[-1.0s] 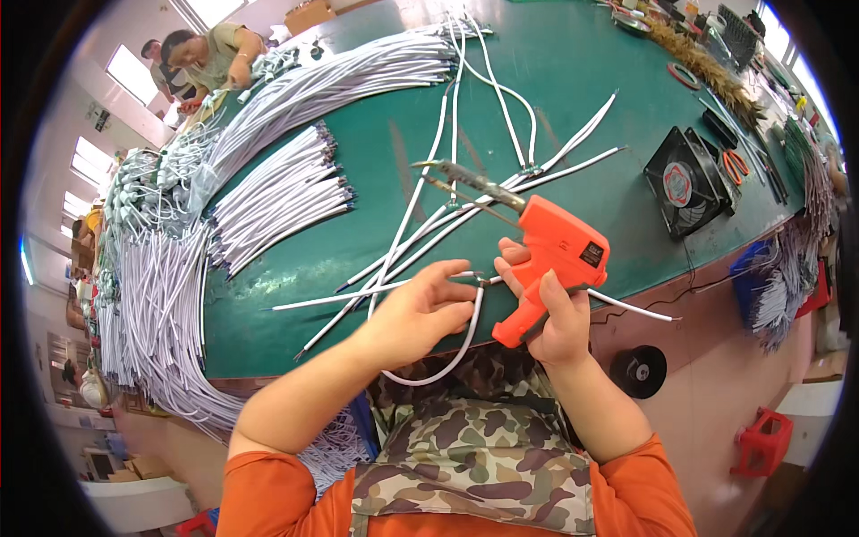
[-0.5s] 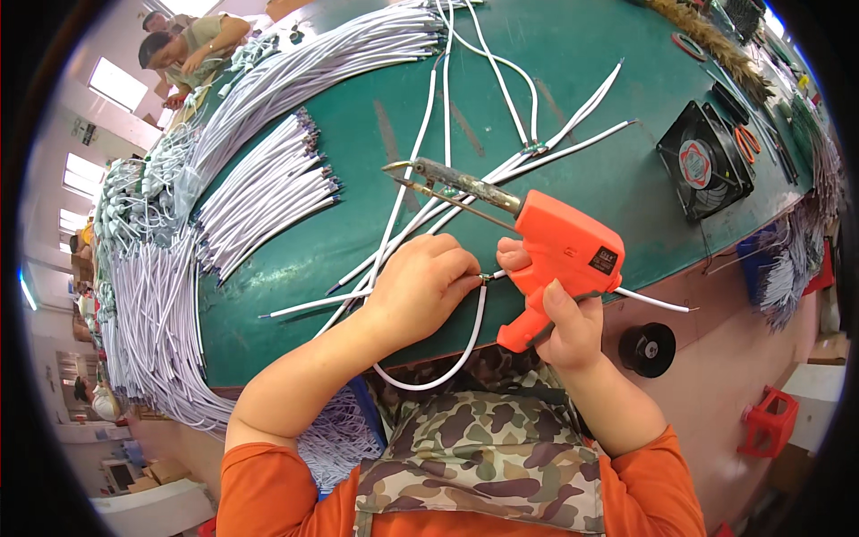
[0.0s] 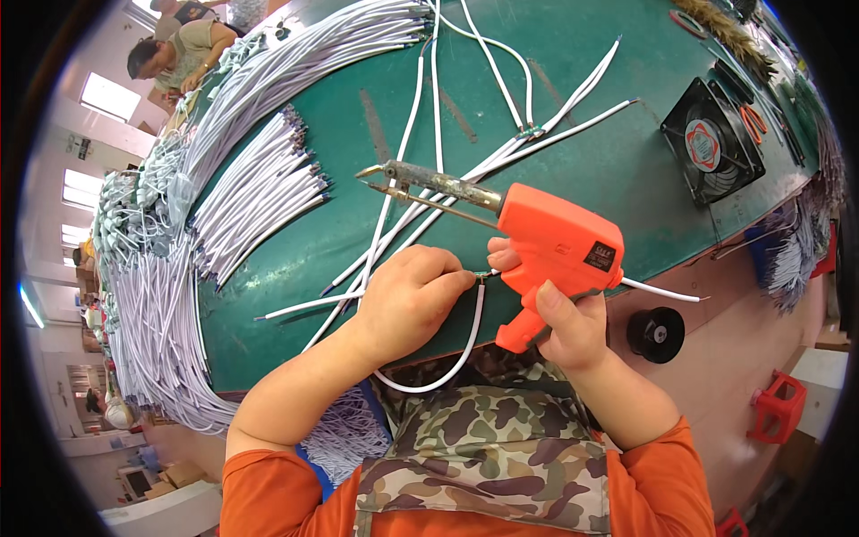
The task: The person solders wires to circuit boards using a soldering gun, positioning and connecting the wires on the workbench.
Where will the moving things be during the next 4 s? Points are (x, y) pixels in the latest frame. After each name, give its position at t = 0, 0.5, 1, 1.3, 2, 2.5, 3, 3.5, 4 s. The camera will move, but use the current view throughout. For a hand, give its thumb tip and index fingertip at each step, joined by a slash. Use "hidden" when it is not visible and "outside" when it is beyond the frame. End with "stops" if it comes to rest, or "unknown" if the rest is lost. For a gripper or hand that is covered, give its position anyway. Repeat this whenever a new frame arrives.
orange soldering gun: (542, 236) (540, 236) (622, 337) (608, 352) (605, 352) (603, 359) (616, 361) (618, 358) (678, 354)
white wire assembly with small circuit board: (482, 278) (481, 278) (481, 279) (481, 280) (481, 281) (480, 282) (481, 282) (482, 281) (481, 296)
left hand: (454, 291)/(468, 277) (453, 292)/(472, 278) (457, 295)/(474, 279) (459, 296)/(475, 278) (458, 298)/(473, 280) (459, 299)/(473, 280) (459, 301)/(473, 280) (457, 302)/(472, 279) (481, 319)/(467, 291)
right hand: (548, 294)/(518, 239) (541, 289)/(513, 239) (607, 391)/(607, 334) (594, 396)/(591, 368) (589, 397)/(586, 374) (582, 407)/(587, 371) (592, 407)/(593, 383) (598, 401)/(598, 380) (652, 410)/(654, 362)

